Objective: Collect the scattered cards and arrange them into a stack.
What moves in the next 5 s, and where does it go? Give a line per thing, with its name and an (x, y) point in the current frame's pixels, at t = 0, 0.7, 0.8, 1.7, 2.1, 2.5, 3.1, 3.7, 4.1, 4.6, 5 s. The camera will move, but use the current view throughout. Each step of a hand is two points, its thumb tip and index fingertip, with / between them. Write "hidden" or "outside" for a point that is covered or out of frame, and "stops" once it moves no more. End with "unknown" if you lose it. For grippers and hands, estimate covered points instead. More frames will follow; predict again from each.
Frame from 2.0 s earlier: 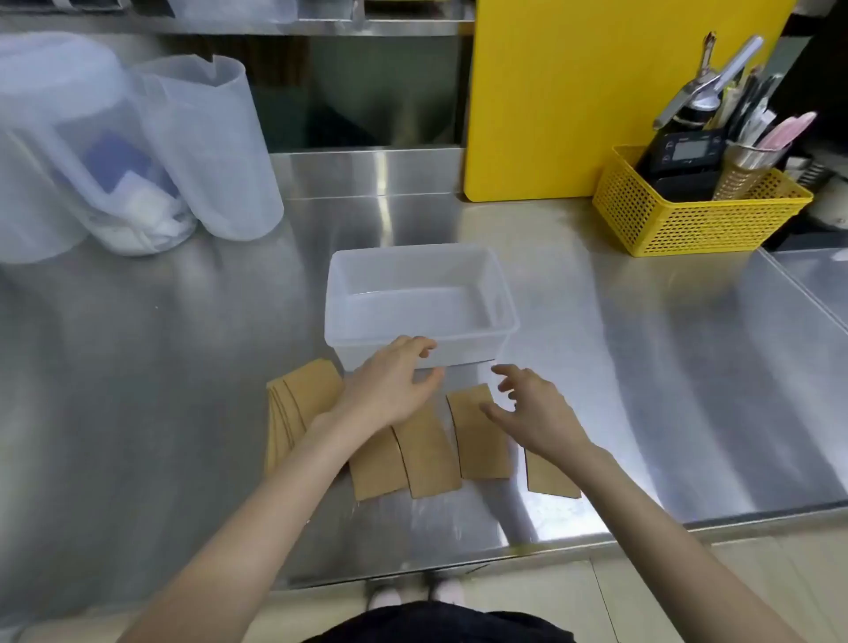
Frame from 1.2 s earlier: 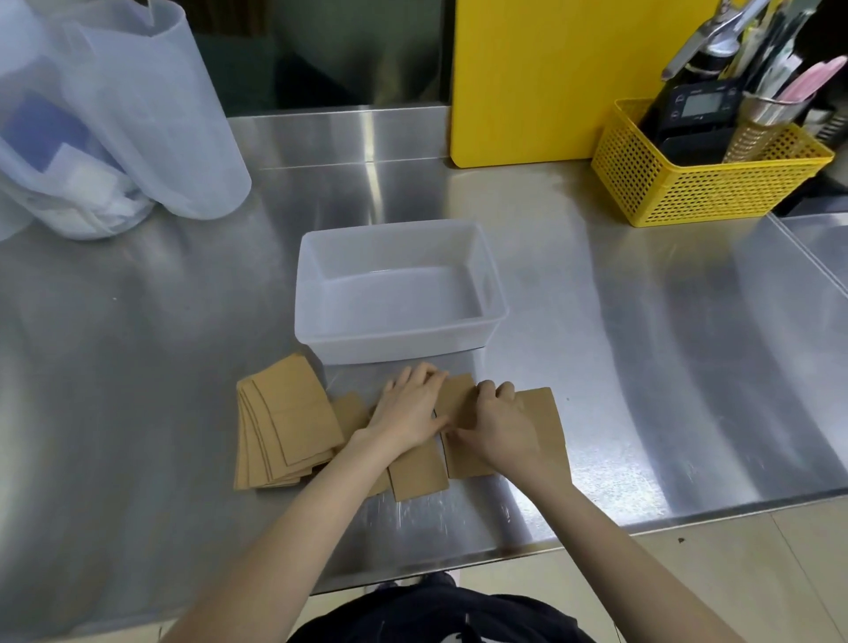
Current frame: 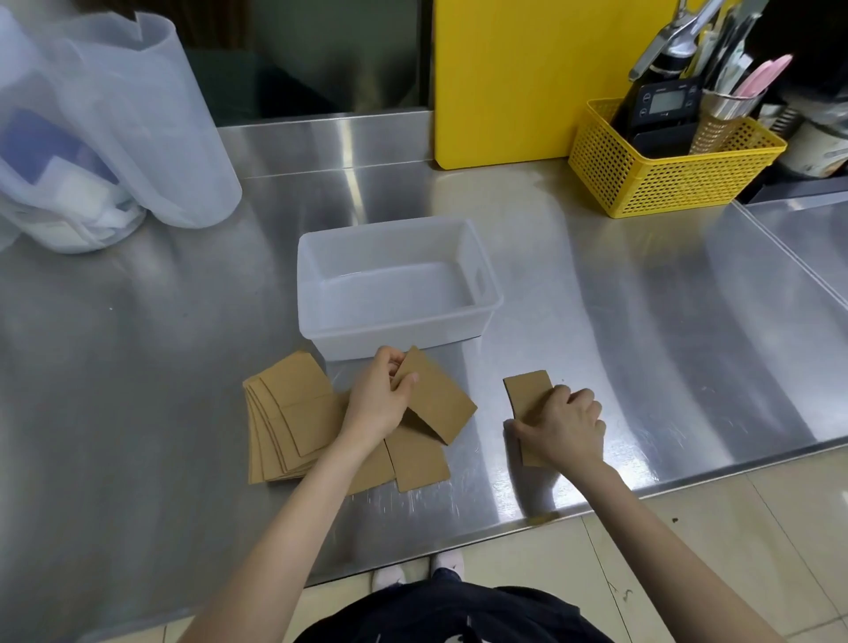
brown cardboard card: (435, 395) (419, 405) (406, 399) hidden hidden hidden hidden hidden hidden hidden hidden
brown cardboard card: (533, 411) (453, 381) (436, 384) (385, 387) (317, 382) (305, 386) (327, 389) hidden hidden hidden hidden
brown cardboard card: (417, 453) (417, 453) (417, 453) (417, 453) (401, 437) (394, 431) (403, 369) (337, 398) (289, 399) (259, 404) (263, 401)
left hand: (416, 368)/(409, 358) (398, 378)/(399, 374) (396, 379)/(399, 372) (338, 379)/(338, 357) (263, 385)/(266, 365) (250, 389)/(253, 369) (276, 391)/(278, 370) (294, 396)/(285, 370) (241, 407)/(235, 386) (208, 419)/(199, 397) (215, 414)/(205, 393)
right hand: (508, 420)/(557, 399) (456, 417)/(468, 356) (442, 418)/(451, 354) (424, 387)/(434, 352) (388, 444)/(428, 409) (396, 442)/(422, 412) (430, 355)/(416, 330) (362, 377)/(347, 354) (372, 366)/(370, 357) (328, 463)/(376, 417) (337, 458)/(381, 414)

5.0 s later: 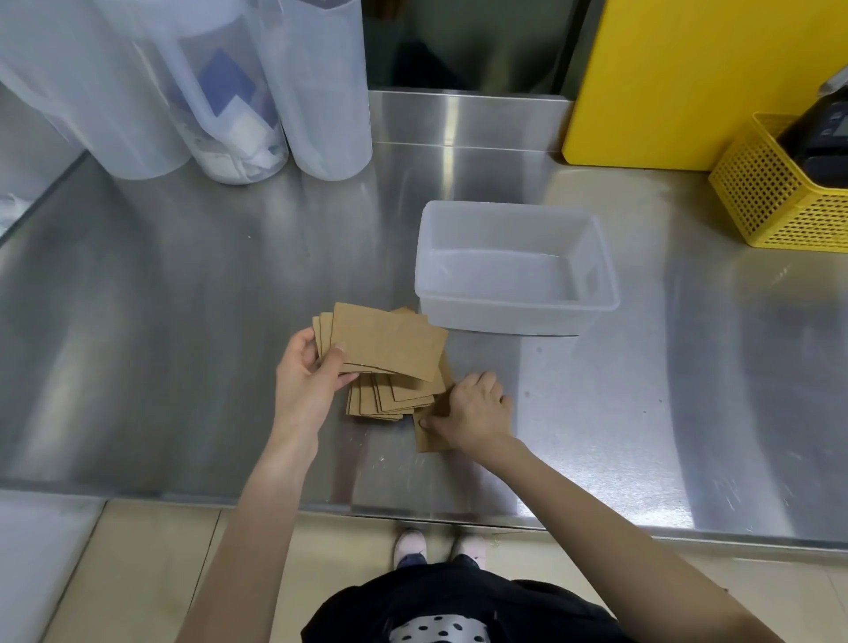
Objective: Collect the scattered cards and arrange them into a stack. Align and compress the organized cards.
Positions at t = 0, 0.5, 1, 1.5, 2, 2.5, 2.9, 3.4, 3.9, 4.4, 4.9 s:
brown cardboard card: (388, 341) (402, 344) (429, 344) hidden hidden hidden hidden hidden hidden hidden hidden
brown cardboard card: (433, 416) (487, 379) (515, 334) (479, 359) (508, 355) (542, 354) hidden hidden hidden hidden hidden
left hand: (339, 343)/(333, 323) (351, 342)/(346, 322) (378, 341)/(374, 321) (425, 351)/(421, 330) (460, 349)/(451, 325) (503, 351)/(504, 330) (515, 367)/(508, 339) (510, 367)/(522, 342) (507, 365)/(504, 336) (475, 323)/(480, 302) (402, 305)/(398, 281)
right hand: (421, 415)/(467, 386) (508, 392)/(517, 360) (555, 343)/(541, 323) (501, 357)/(501, 332) (531, 361)/(551, 323) (572, 365)/(573, 314) (572, 381)/(558, 345) (566, 383)/(566, 344) (567, 388)/(559, 353) (530, 337)/(522, 319) (438, 342)/(439, 340)

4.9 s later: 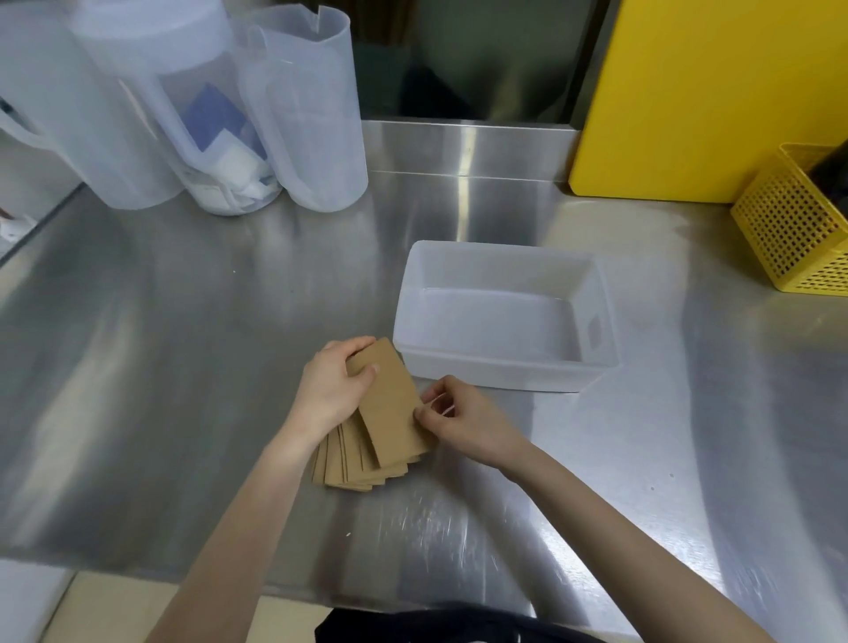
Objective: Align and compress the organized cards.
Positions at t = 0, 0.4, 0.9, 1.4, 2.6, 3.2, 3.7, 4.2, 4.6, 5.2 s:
stack of brown cardboard cards: (364, 435) (364, 435) (362, 423) (369, 426) (437, 421) (485, 416) (486, 427) (505, 426) (492, 442) (486, 446)
left hand: (376, 361)/(375, 332) (368, 371)/(368, 347) (360, 377)/(320, 351) (375, 402)/(348, 371) (449, 462)/(417, 391) (501, 462)/(481, 396) (493, 466)/(464, 371) (502, 471)/(484, 398) (484, 489)/(454, 390) (465, 484)/(432, 382)
right hand: (414, 405)/(417, 401) (395, 415)/(409, 405) (382, 418)/(404, 389) (372, 415)/(390, 389) (443, 462)/(453, 391) (472, 464)/(506, 383) (482, 471)/(502, 402) (530, 477)/(528, 405) (526, 483)/(510, 408) (506, 494)/(552, 387)

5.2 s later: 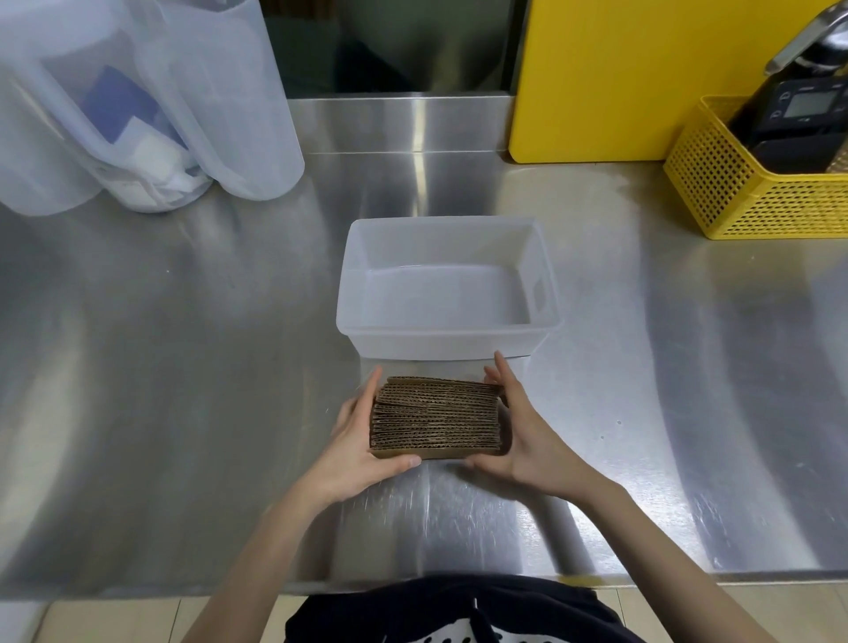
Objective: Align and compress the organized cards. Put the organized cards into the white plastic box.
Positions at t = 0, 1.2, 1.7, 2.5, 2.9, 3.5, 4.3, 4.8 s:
stack of brown cardboard cards: (437, 416) (445, 413) (446, 413) (446, 404) (440, 342) (416, 254) (398, 284) (388, 291)
left hand: (421, 456)/(381, 360) (409, 444)/(385, 374) (409, 445)/(386, 382) (413, 433)/(395, 369) (396, 347)/(389, 312) (396, 214)/(386, 236) (399, 245)/(382, 253) (387, 246)/(379, 258)
right hand: (462, 460)/(497, 351) (471, 447)/(477, 381) (476, 457)/(483, 371) (485, 436)/(486, 381) (482, 373)/(483, 332) (427, 282)/(449, 287) (395, 305)/(408, 330) (381, 303)/(406, 336)

